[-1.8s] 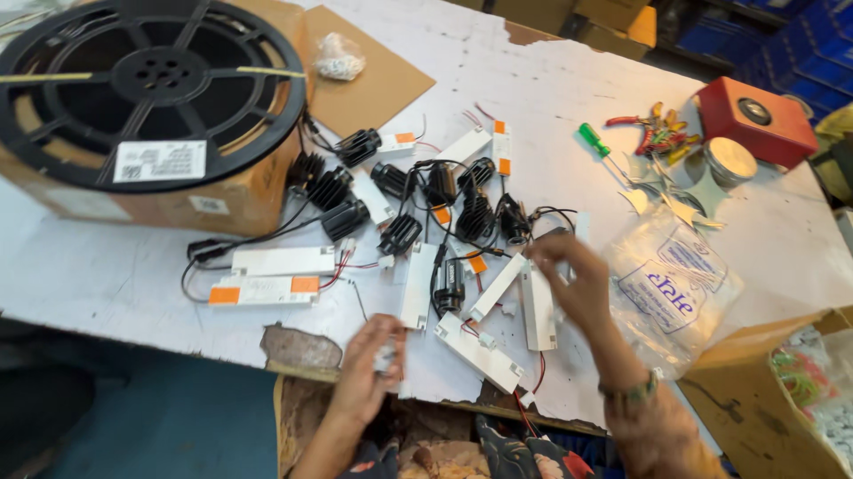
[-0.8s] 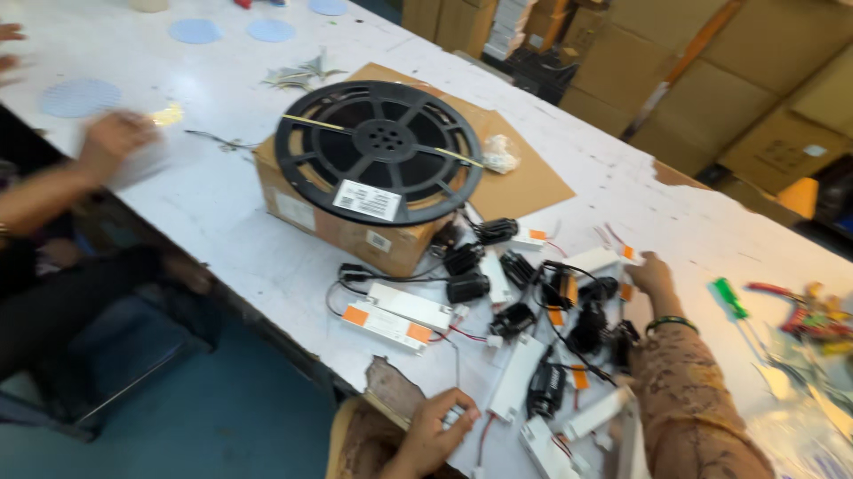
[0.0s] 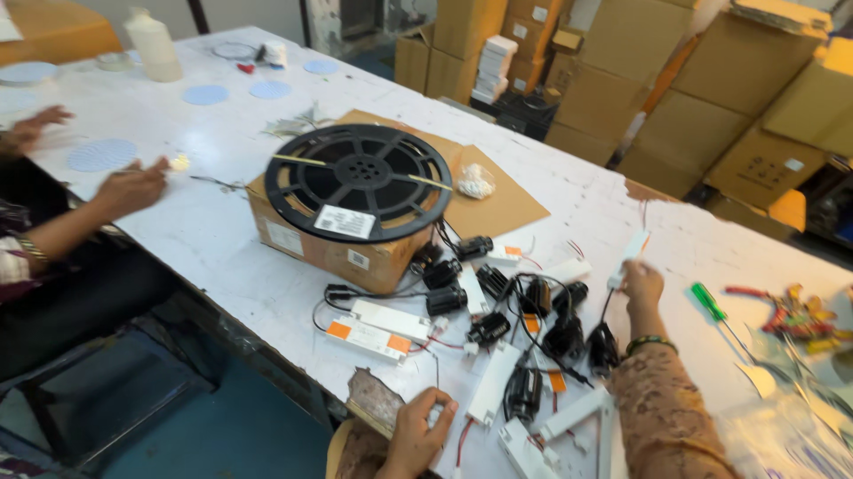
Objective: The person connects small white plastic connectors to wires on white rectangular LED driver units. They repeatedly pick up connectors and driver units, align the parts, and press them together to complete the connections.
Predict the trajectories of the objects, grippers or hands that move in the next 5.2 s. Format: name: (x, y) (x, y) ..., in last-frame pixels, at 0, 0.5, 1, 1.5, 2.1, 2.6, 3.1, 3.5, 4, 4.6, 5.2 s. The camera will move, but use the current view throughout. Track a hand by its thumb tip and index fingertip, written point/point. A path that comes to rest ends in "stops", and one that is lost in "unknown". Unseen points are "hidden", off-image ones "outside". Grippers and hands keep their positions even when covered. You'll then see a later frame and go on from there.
white LED driver with orange label: (628, 259) (569, 422) (594, 390) (594, 393) (595, 395) (591, 397) (576, 396) stops
handful of small white connectors: (435, 415) (435, 420) (405, 402) (434, 441) (464, 463) (468, 463) (473, 463) (477, 463) (471, 462) (477, 472) (475, 468)
black finned LED lamp: (602, 349) (606, 348) (617, 362) stops
left hand: (453, 405)/(447, 405) (453, 416)/(449, 415) (401, 382)/(415, 380) (429, 412)/(453, 411) (468, 435)/(477, 432) (514, 452)/(513, 443) (508, 443)/(508, 439) (488, 431)/(498, 422) (477, 434)/(491, 416) (490, 433)/(498, 435) (496, 448)/(503, 440)
right hand: (625, 254)/(630, 255) (600, 417)/(570, 388) (553, 449)/(534, 432) outside/(543, 465) (538, 460)/(541, 451) (526, 452)/(528, 444) (528, 442)/(533, 439) (523, 445)/(530, 441) (522, 442)/(528, 437) (522, 446)/(527, 440) (520, 451)/(524, 445)

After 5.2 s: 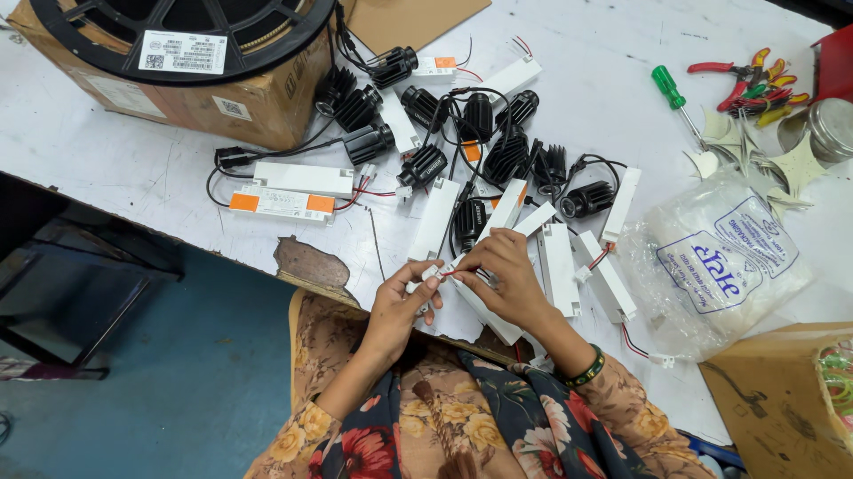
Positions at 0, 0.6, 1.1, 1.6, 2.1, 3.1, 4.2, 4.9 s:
white LED driver with orange label: (505, 209) (506, 211) (503, 213) (506, 215) (506, 213) (504, 213) hidden (627, 161)
handful of small white connectors: (418, 301) (413, 292) (412, 291) (423, 291) hidden hidden (379, 282) hidden
small white plastic connector: (432, 273) (434, 280) (433, 278) (444, 276) (442, 286) (443, 285) hidden (701, 143)
left hand: (435, 279)/(444, 270) (439, 286)/(440, 268) (438, 283)/(416, 281) (448, 287)/(444, 263) (444, 292)/(450, 283) (451, 289)/(453, 283) (398, 266)/(401, 263) (422, 268)/(418, 267)
right hand: (457, 276)/(462, 270) (458, 283)/(463, 274) (456, 283)/(462, 277) (465, 281)/(467, 278) (469, 280)/(471, 275) (461, 290)/(464, 283) (587, 142)/(596, 123) (461, 72)/(452, 57)

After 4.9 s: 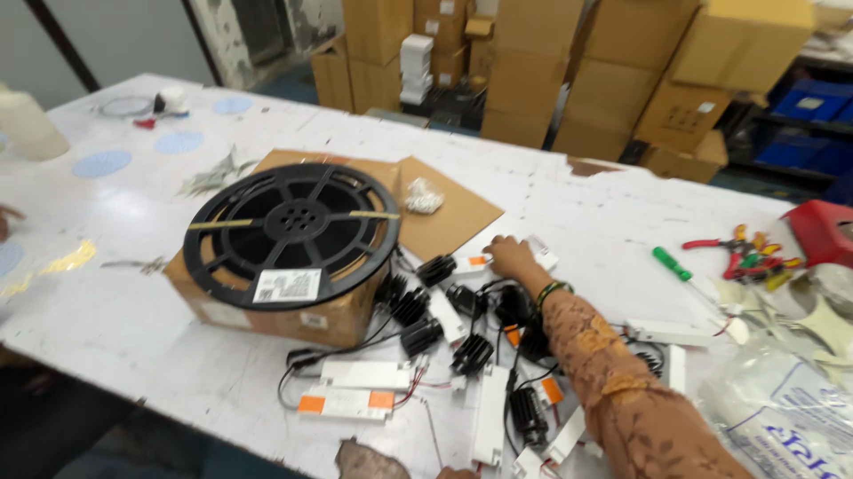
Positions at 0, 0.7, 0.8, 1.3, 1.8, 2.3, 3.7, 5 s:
white LED driver with orange label: (469, 265) (489, 261) (497, 271) (511, 328) (530, 403) (537, 400) (533, 401) (522, 406)
small white plastic connector: hidden hidden hidden hidden outside outside outside (471, 476)
black finned LED lamp: (436, 270) (438, 267) (443, 272) (487, 303) (493, 288) stops
left hand: (485, 470)/(481, 469) outside outside (440, 474)/(444, 464) outside/(459, 477) outside/(476, 475) outside outside/(470, 461)
right hand: (495, 265)/(484, 254) (524, 248)/(530, 247) (540, 253)/(545, 249) (558, 345)/(555, 358) outside/(505, 477) outside/(514, 478) outside outside

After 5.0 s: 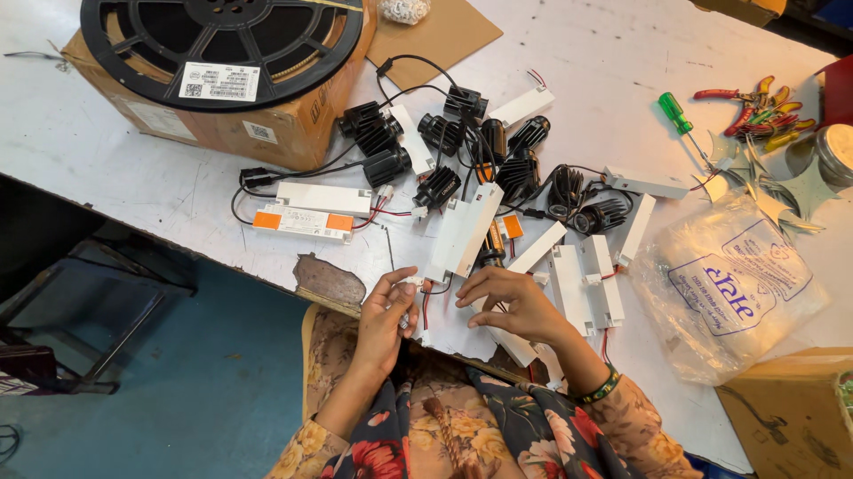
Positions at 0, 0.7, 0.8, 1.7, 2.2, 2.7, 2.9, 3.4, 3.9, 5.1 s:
white LED driver with orange label: (475, 229) (477, 235) (479, 228) (480, 225) (481, 224) (478, 225) (478, 226) (466, 176) (425, 227) (425, 227)
white LED driver with orange label: (521, 108) (521, 108) (521, 108) (521, 108) (521, 108) (521, 108) (521, 108) (521, 108) (521, 108) (575, 47)
small white plastic connector: (414, 282) (410, 291) (420, 294) (429, 302) (434, 300) (433, 298) (434, 295) (423, 215) hidden hidden
left hand: (413, 287)/(416, 271) (409, 291)/(412, 284) (419, 296)/(421, 287) (438, 309)/(438, 299) (441, 306)/(440, 299) (443, 302)/(442, 298) (444, 300)/(444, 289) (378, 255)/(385, 251) (398, 277)/(395, 277) (387, 274)/(384, 276)
right hand: (470, 325)/(463, 305) (455, 307)/(450, 296) (456, 293)/(455, 287) (452, 304)/(453, 297) (453, 303)/(455, 297) (449, 303)/(452, 299) (450, 302)/(453, 295) (428, 221)/(433, 215) (487, 119)/(490, 106) (618, 3)/(616, 8)

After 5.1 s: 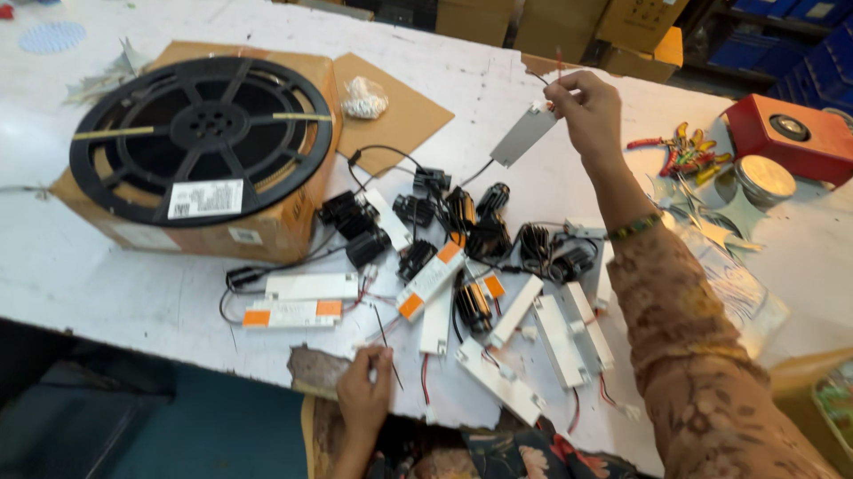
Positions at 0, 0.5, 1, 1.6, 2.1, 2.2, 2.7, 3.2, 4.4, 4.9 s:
white LED driver with orange label: (524, 134) (466, 332) (466, 331) (470, 326) (467, 324) stops
small white plastic connector: hidden hidden (376, 417) (434, 399) (442, 390) (443, 390) (442, 391) (445, 391) (435, 389) (433, 397)
left hand: (385, 355)/(382, 356) (398, 392)/(398, 372) (381, 425)/(384, 405) (441, 409)/(442, 389) (443, 399)/(442, 383) (444, 398)/(442, 383) (445, 398)/(438, 382) (448, 398)/(433, 393) (440, 397)/(443, 380) (441, 407)/(442, 390)
right hand: (551, 92)/(550, 95) (456, 390)/(454, 383) (466, 383)/(465, 376) (472, 392)/(474, 386) (473, 401)/(477, 394) (473, 401)/(477, 394) (473, 401)/(477, 394) (473, 401)/(478, 393) (466, 406)/(468, 396) (468, 390)/(466, 385)

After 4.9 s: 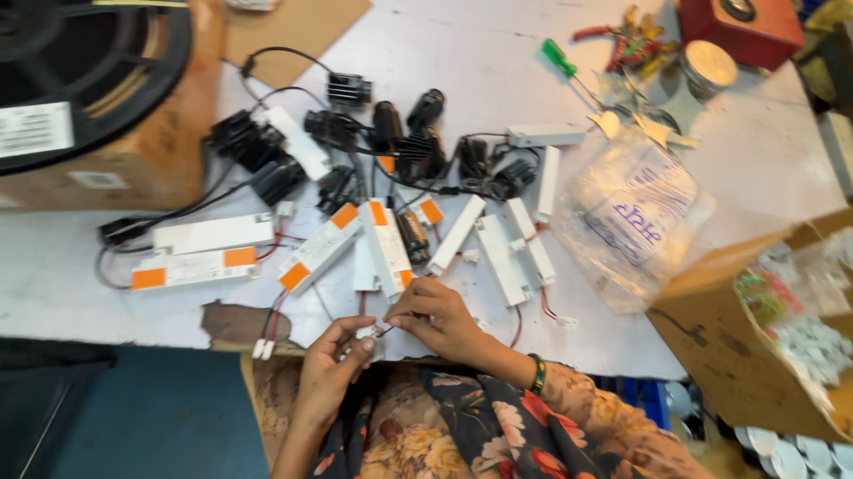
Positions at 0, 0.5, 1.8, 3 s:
left hand: (374, 341)/(376, 323) (376, 346)/(376, 332) (378, 345)/(377, 333) (359, 323)/(382, 297)
right hand: (397, 322)/(394, 317) (394, 326)/(388, 318) (393, 341)/(393, 334) (800, 316)/(832, 314)

